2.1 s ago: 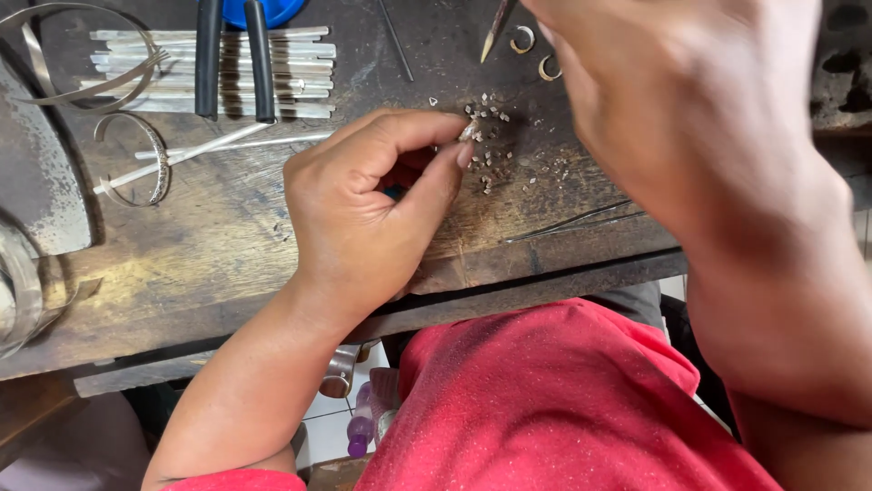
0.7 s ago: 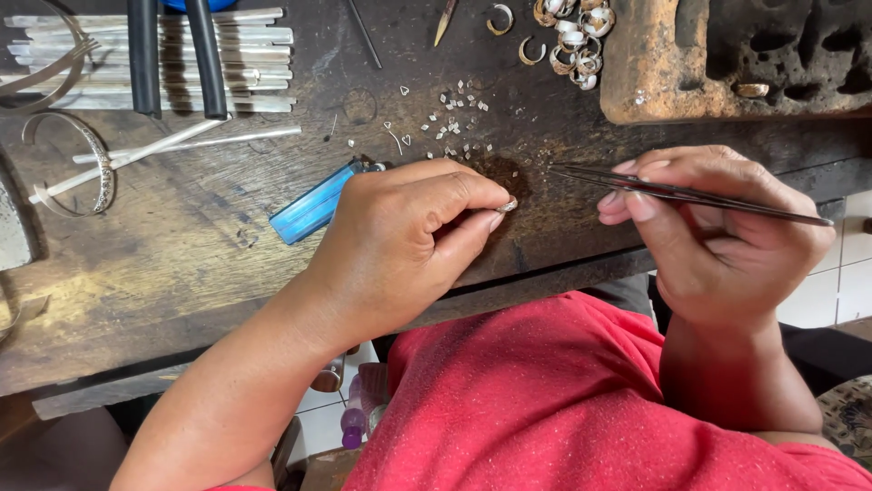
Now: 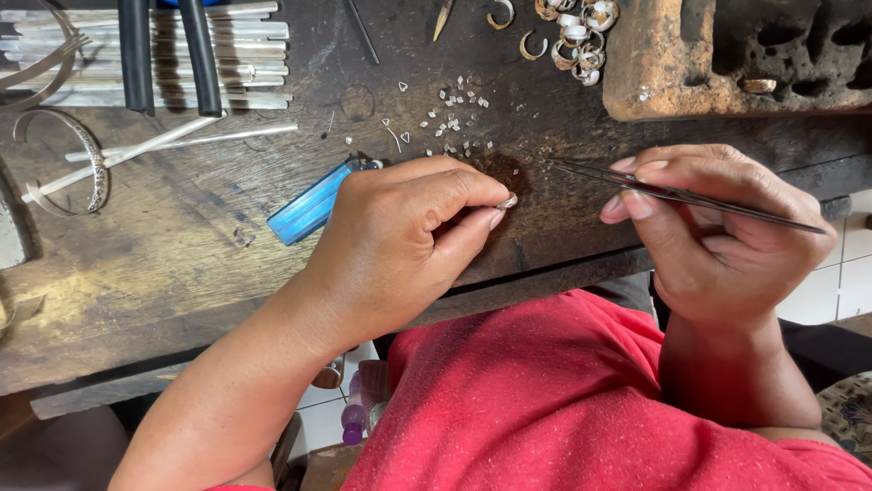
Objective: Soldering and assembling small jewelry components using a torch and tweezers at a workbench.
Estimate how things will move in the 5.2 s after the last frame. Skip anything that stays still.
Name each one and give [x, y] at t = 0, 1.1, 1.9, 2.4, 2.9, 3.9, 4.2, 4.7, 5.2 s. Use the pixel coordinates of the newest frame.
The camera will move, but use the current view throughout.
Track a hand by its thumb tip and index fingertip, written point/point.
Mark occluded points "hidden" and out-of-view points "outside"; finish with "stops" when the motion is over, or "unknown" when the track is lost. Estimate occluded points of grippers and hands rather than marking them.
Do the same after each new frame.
metal tweezers: [689, 196] [662, 226] [697, 207] [576, 151] [575, 153] [533, 169] [554, 189] [556, 171] [576, 167]
small decorated metal ring: [508, 202] [506, 195] [509, 209] [505, 259] [503, 251] [492, 305] stops
left hand: [500, 205]/[507, 201] [496, 200]/[501, 197] [501, 220]/[508, 215] [488, 260]/[509, 262] [487, 256]/[505, 255] [471, 303]/[501, 315] stops
right hand: [625, 174]/[651, 178] [604, 215]/[624, 212] [648, 211]/[674, 177] [551, 133]/[555, 126] [548, 133]/[554, 128] [504, 151]/[508, 143] [524, 161]/[525, 161] [523, 151]/[528, 146] [541, 155]/[555, 147]

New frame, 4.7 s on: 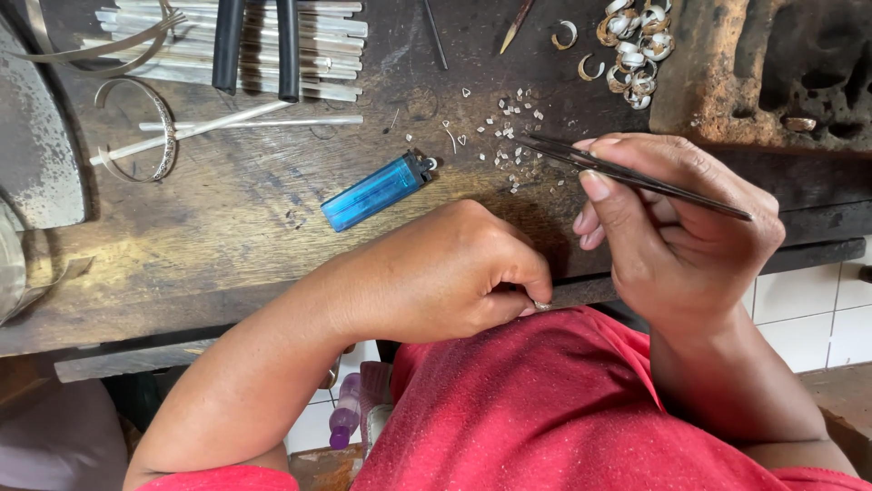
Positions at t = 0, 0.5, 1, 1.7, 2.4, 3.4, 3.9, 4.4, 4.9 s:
metal tweezers: [635, 177] [651, 177] [637, 248] [752, 260] [691, 246] [694, 245] [699, 244] [704, 250] [692, 259]
small decorated metal ring: [542, 306] [542, 304] [542, 301] [549, 254] [549, 226] [547, 221] stops
left hand: [522, 299]/[543, 314] [520, 299]/[542, 314] [520, 294]/[544, 306] [540, 260]/[547, 261] [540, 232]/[547, 230] [535, 226]/[547, 222] stops
right hand: [589, 160]/[596, 156] [604, 166]/[618, 160] [614, 221]/[617, 224] [696, 253]/[706, 233] [649, 228]/[660, 219] [657, 224]/[661, 218] [659, 228]/[668, 221] [661, 233]/[667, 225] [649, 252]/[657, 239]

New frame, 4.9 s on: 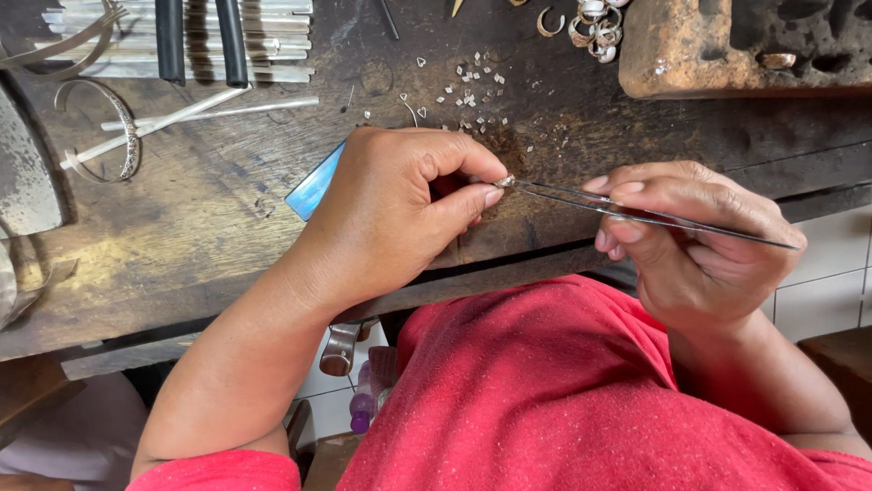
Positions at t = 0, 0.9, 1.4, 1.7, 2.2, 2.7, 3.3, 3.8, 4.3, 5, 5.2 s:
metal tweezers: [655, 215] [658, 216] [659, 218] [671, 215] [673, 221] [671, 223] [672, 222] [725, 245] [588, 226] [587, 220] [704, 219]
small decorated metal ring: [505, 181] [507, 179] [506, 178] [508, 182] [511, 183] [510, 184] [509, 184] [521, 193] [518, 205] [543, 202] [656, 195]
left hand: [490, 191]/[503, 186] [492, 190]/[505, 184] [492, 190]/[505, 185] [494, 191]/[508, 184] [495, 194]/[509, 184] [500, 192]/[509, 182] [499, 194]/[508, 184] [509, 205]/[518, 191] [500, 212]/[521, 203] [511, 223]/[517, 201] [514, 233]/[516, 212]
right hand: [612, 212]/[620, 197] [613, 207]/[619, 199] [609, 207]/[621, 202] [625, 211]/[634, 197] [623, 212]/[632, 203] [618, 212]/[630, 203] [620, 215]/[632, 201] [663, 238]/[624, 220] [556, 209]/[538, 188] [579, 203]/[558, 195] [688, 194]/[656, 196]

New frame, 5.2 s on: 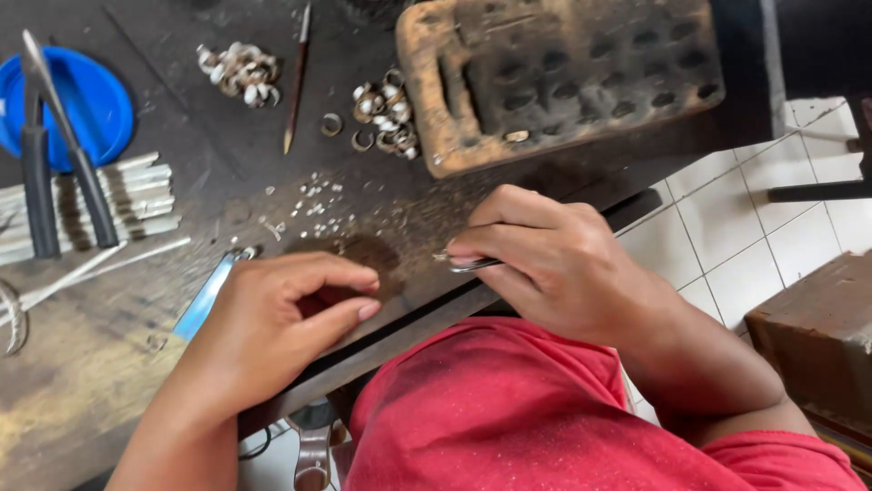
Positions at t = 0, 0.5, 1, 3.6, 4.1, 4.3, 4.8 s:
metal tweezers: [488, 262] [640, 127] [606, 131] [570, 281] [528, 287] [521, 260] [494, 244]
small decorated metal ring: [441, 255] [570, 132] [558, 137] [556, 123] stops
small open brass-colored ring: [331, 124] [331, 124] [331, 124] [331, 124] [331, 124] [331, 124] [363, 180]
left hand: [374, 307]/[374, 289] [407, 331]/[406, 311] [405, 321]/[397, 306] unknown
right hand: [469, 247]/[451, 254] [594, 119]/[591, 115] [584, 119]/[579, 119] [541, 281]/[530, 275] [495, 292]/[488, 286] [472, 271]/[468, 268] [455, 262]/[445, 258]

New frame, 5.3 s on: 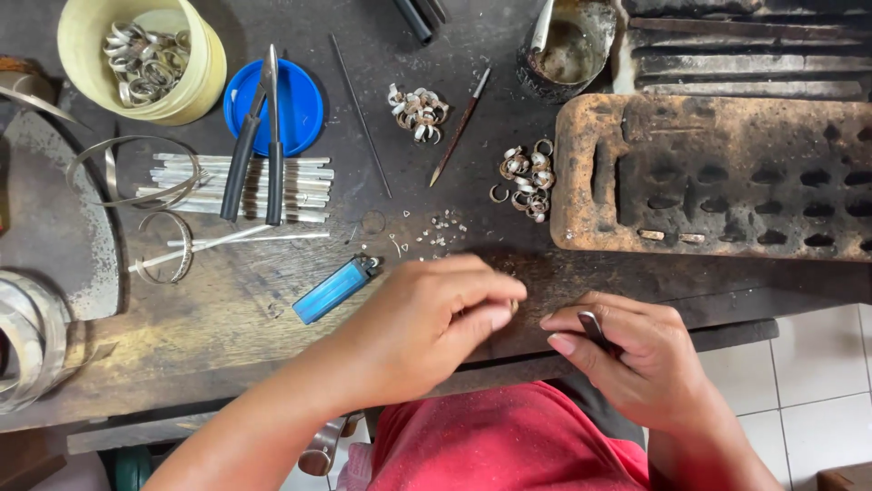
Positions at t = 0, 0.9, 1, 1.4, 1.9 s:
metal tweezers: [599, 336] [581, 323] [579, 323] [571, 342] [544, 322]
small open brass-colored ring: [514, 306] [515, 297] [516, 296] [518, 304] [506, 281]
left hand: [504, 305]/[524, 292] [504, 316]/[514, 304] [506, 317]/[516, 305] [510, 321]/[516, 307] [495, 299]/[498, 291]
right hand: [556, 334]/[544, 324] [524, 304]/[529, 297] [524, 305]/[526, 300] [523, 316]/[526, 316] [547, 331]/[538, 293]

